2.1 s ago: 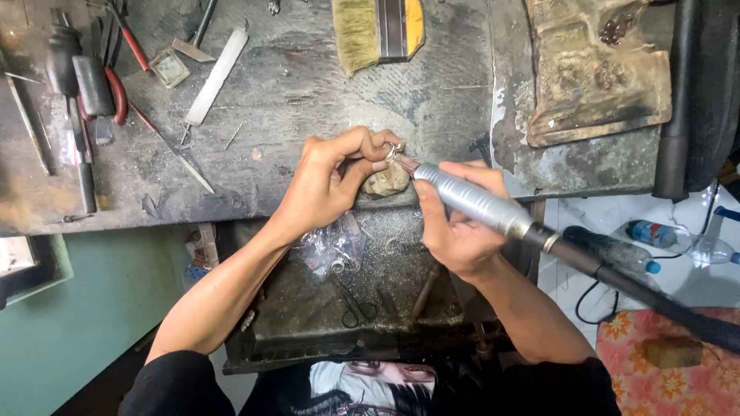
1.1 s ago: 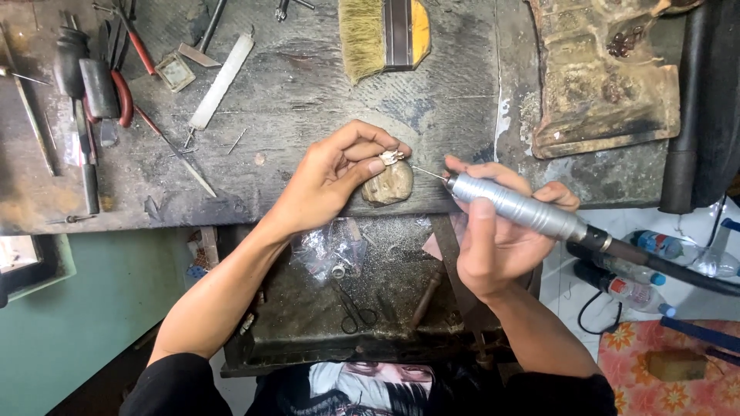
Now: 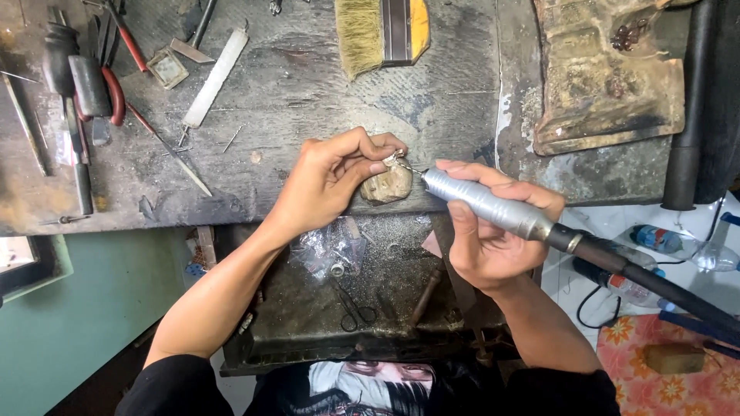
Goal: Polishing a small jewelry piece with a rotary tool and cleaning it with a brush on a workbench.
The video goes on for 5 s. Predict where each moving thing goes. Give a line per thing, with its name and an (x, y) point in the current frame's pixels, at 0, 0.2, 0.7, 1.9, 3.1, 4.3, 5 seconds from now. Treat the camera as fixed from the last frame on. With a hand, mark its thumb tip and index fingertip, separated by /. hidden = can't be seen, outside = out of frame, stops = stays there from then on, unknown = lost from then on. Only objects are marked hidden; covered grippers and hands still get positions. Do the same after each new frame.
small silver ring: (393, 158) (394, 159) (394, 159) (395, 160) (378, 153) stops
silver rotary tool handpiece: (490, 206) (488, 206) (474, 210) (480, 205) (508, 193) (501, 189) (497, 187)
left hand: (382, 166)/(376, 170) (382, 165)/(378, 169) (382, 162)/(376, 168) (382, 161)/(376, 171) (382, 169)/(383, 139) (377, 168)/(384, 143) (383, 168)/(393, 139)
right hand: (459, 199)/(503, 197) (457, 198)/(498, 198) (431, 193)/(473, 191) (431, 190)/(463, 179) (479, 188)/(518, 178) (475, 186)/(511, 175) (466, 178)/(506, 172)

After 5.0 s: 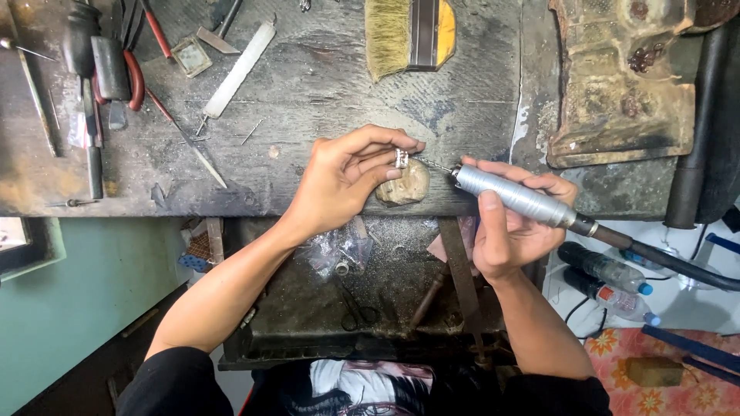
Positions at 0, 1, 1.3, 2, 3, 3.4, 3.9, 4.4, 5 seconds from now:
small silver ring: (401, 158) (402, 156) (406, 158) (416, 165) (416, 163) (417, 164) (406, 158) stops
silver rotary tool handpiece: (516, 196) (519, 194) (525, 194) (514, 213) (506, 206) (508, 210) (525, 222) stops
left hand: (403, 171)/(416, 143) (402, 170)/(415, 142) (402, 170)/(412, 139) (407, 171)/(398, 172) (402, 169)/(401, 173) (403, 168)/(402, 172) (406, 171)/(408, 147) (404, 170)/(401, 152) (404, 172)/(400, 149)
right hand: (485, 186)/(525, 183) (489, 184)/(557, 168) (507, 186)/(558, 171) (488, 203)/(539, 208) (465, 192)/(509, 183) (468, 196)/(506, 189) (495, 216)/(539, 212) stops

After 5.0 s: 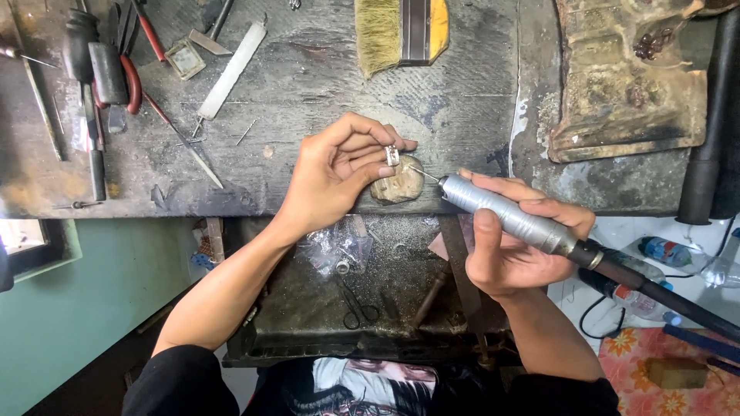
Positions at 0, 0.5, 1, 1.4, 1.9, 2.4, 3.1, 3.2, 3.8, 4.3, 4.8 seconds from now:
small silver ring: (392, 155) (401, 158) (407, 160) stops
silver rotary tool handpiece: (510, 216) (509, 213) (502, 217) (503, 220) (495, 222) (490, 222) (492, 218) (492, 219) (494, 216) (493, 217) (521, 231)
left hand: (395, 169)/(389, 146) (395, 170)/(403, 147) (401, 171)/(393, 172) (399, 166)/(382, 171) (396, 166)/(385, 171) (399, 169)/(387, 170) (392, 166)/(386, 172) (390, 166)/(388, 172) (393, 166)/(391, 173) (393, 167)/(391, 172) (398, 167)/(387, 166)
right hand: (480, 209)/(530, 208) (478, 207)/(527, 206) (473, 207)/(520, 212) (470, 208)/(519, 214) (463, 208)/(511, 214) (453, 211)/(500, 211) (449, 201)/(492, 200) (448, 202)/(492, 201) (446, 197)/(485, 193) (444, 199)/(480, 192) (481, 214)/(540, 221)

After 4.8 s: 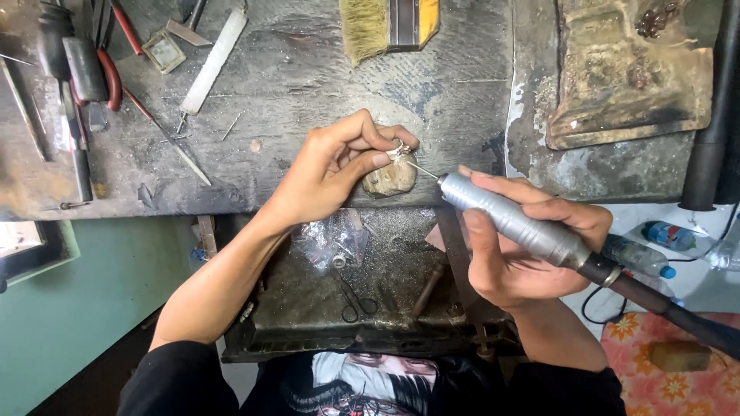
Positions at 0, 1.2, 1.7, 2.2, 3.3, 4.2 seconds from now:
silver rotary tool handpiece: (513, 223) (497, 213) (484, 209) (484, 208) (509, 224) (521, 213)
left hand: (388, 158)/(376, 158) (391, 161)/(385, 163) (390, 158)/(381, 164) (388, 160)/(383, 167) (390, 161)/(382, 162) (393, 167)/(399, 136)
right hand: (472, 206)/(534, 213) (466, 199)/(520, 211) (440, 193)/(494, 198) (435, 191)/(485, 190) (454, 196)/(511, 200) (483, 195)/(536, 199)

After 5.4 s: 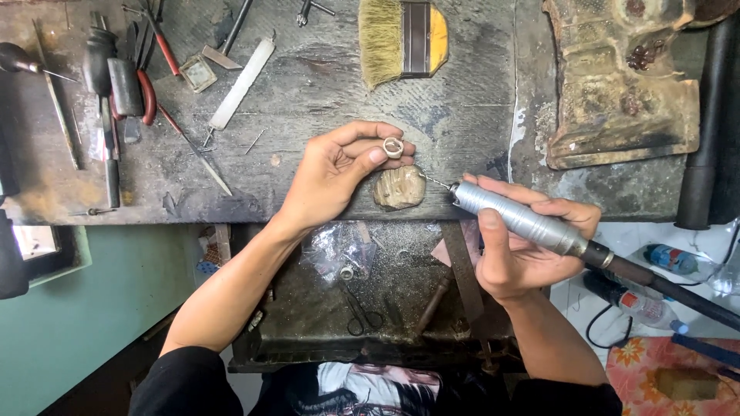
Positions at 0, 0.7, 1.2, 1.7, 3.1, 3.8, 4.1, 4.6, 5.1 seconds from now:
small silver ring: (393, 147) (412, 166) stops
silver rotary tool handpiece: (520, 220) (516, 215) (507, 220) (500, 218) (490, 222) (500, 223) (495, 220) (494, 219) (507, 227)
left hand: (385, 152)/(399, 136) (403, 171)/(412, 162) (402, 172)/(402, 172) (399, 169)/(394, 177) (397, 168)/(394, 177) (397, 172)/(393, 177) (399, 170)/(388, 181) (396, 173)/(390, 179) (401, 171)/(391, 176)
right hand: (488, 209)/(540, 211) (489, 210)/(535, 208) (481, 213)/(527, 215) (462, 205)/(506, 202) (441, 204)/(472, 197) (460, 207)/(491, 202) (452, 203)/(486, 199) (444, 200)/(478, 191) (463, 207)/(498, 205)

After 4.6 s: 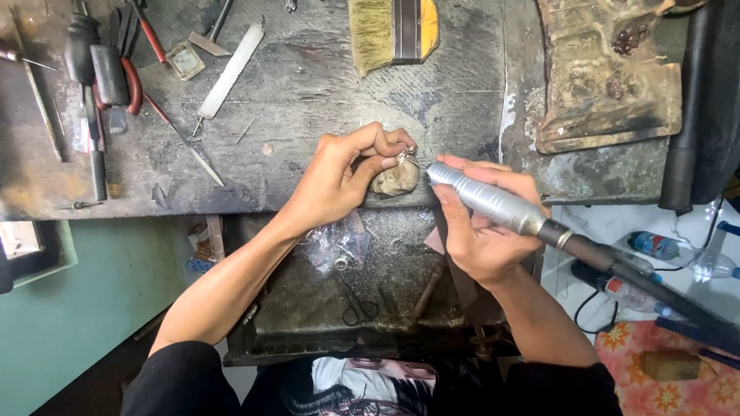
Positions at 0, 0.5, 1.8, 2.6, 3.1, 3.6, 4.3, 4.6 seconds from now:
small silver ring: (404, 155) (403, 152) (405, 153) (392, 144) (381, 182) (350, 227) (344, 236) (359, 248)
silver rotary tool handpiece: (488, 200) (501, 207) (480, 205) (606, 46) (581, 56) stops
wide yellow brush: (393, 30) (393, 30) (393, 30) (393, 30) (393, 30) (425, 144) (378, 250) (404, 90)
left hand: (390, 159)/(384, 164) (395, 156)/(385, 161) (389, 158)/(385, 165) (390, 158)/(393, 128) (378, 192)/(377, 169) (348, 225)/(339, 205) (354, 244)/(349, 230) (362, 256)/(367, 242)
right hand: (438, 182)/(472, 172) (457, 188)/(492, 185) (427, 186)/(456, 177) (628, 79)/(616, 56) (377, 32)/outside (410, 153)/(429, 137) (395, 257)/(391, 250) (411, 113)/(399, 125)

